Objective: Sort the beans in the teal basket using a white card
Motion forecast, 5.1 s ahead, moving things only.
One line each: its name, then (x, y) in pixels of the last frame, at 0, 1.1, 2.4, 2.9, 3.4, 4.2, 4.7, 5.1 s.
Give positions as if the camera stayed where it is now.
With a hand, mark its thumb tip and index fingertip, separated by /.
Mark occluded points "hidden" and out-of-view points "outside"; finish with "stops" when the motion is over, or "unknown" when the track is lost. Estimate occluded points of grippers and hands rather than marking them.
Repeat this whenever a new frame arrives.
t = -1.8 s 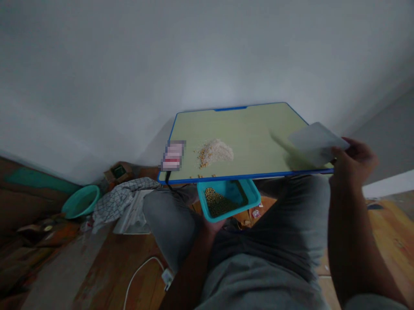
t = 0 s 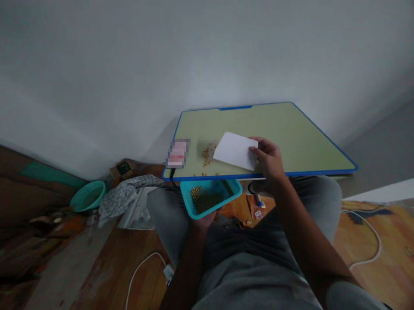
white card: (235, 151) (238, 160) (237, 163) (236, 166) (235, 163) (232, 160) (236, 160) (233, 162)
left hand: (194, 196)/(205, 190) (201, 198)/(210, 195) (201, 198)/(210, 198) unknown
right hand: (249, 148)/(250, 140) (247, 155)/(246, 148) (244, 158)/(243, 151) (242, 159)/(242, 153) (243, 156)/(243, 151) (243, 154)/(243, 148) (243, 155)/(245, 148) (241, 157)/(241, 150)

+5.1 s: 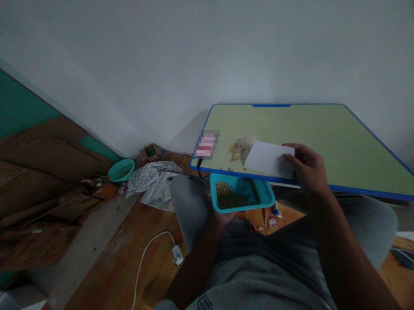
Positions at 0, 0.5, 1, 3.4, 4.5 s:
white card: (270, 159) (267, 161) (251, 157) (250, 161) (261, 151)
right hand: (281, 155)/(282, 148) (281, 156)/(280, 149) (263, 153)/(263, 147) (262, 155)/(261, 149) (274, 150)/(276, 143)

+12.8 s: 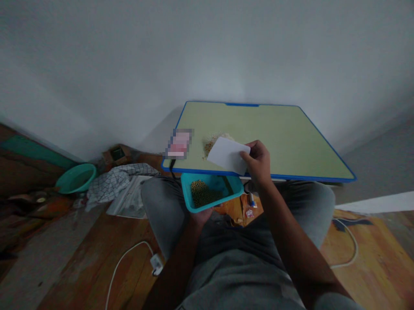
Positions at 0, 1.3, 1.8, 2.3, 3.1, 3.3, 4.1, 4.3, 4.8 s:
white card: (228, 155) (227, 151) (226, 151) (217, 155) (228, 143) (237, 141) (219, 153) (224, 150) (233, 147)
right hand: (240, 153)/(246, 151) (238, 150)/(243, 148) (237, 150)/(241, 148) (228, 152)/(230, 149) (242, 143)/(245, 143) (249, 141)/(254, 144) (228, 150)/(233, 149) (234, 149)/(241, 148) (244, 147)/(250, 146)

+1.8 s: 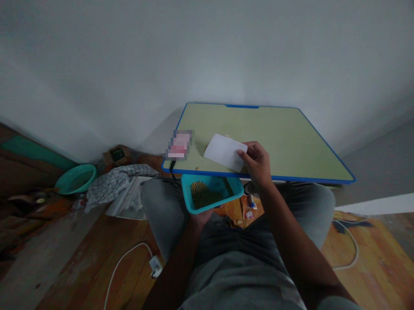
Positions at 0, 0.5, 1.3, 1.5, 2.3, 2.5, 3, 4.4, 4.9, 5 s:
white card: (226, 152) (217, 156) (228, 144) (237, 142) (219, 154) (224, 151) (233, 148) (225, 127) stops
right hand: (237, 151)/(241, 149) (228, 153)/(230, 150) (242, 144)/(245, 144) (248, 142)/(254, 145) (228, 151)/(233, 150) (234, 150)/(240, 149) (244, 148)/(250, 147) (238, 120)/(236, 119) (232, 126)/(235, 114) (232, 127)/(235, 114)

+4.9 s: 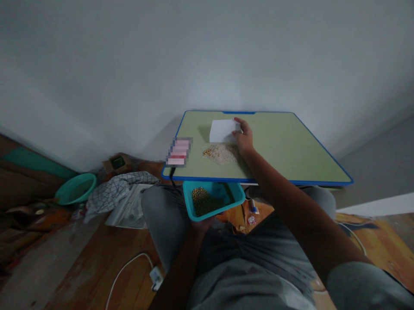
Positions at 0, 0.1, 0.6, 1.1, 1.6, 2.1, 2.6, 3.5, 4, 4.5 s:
white card: (224, 131) (224, 132) (224, 132) (220, 135) (219, 133) (218, 135) (218, 133) (219, 134) (217, 136) (215, 137)
right hand: (230, 132)/(233, 120) (230, 132)/(232, 120) (230, 134)/(231, 120) (227, 134)/(227, 122) (224, 130)/(227, 120) (223, 133)/(224, 122) (223, 132)/(225, 121) (224, 135)/(225, 122) (223, 136)/(223, 124) (223, 138)/(222, 126)

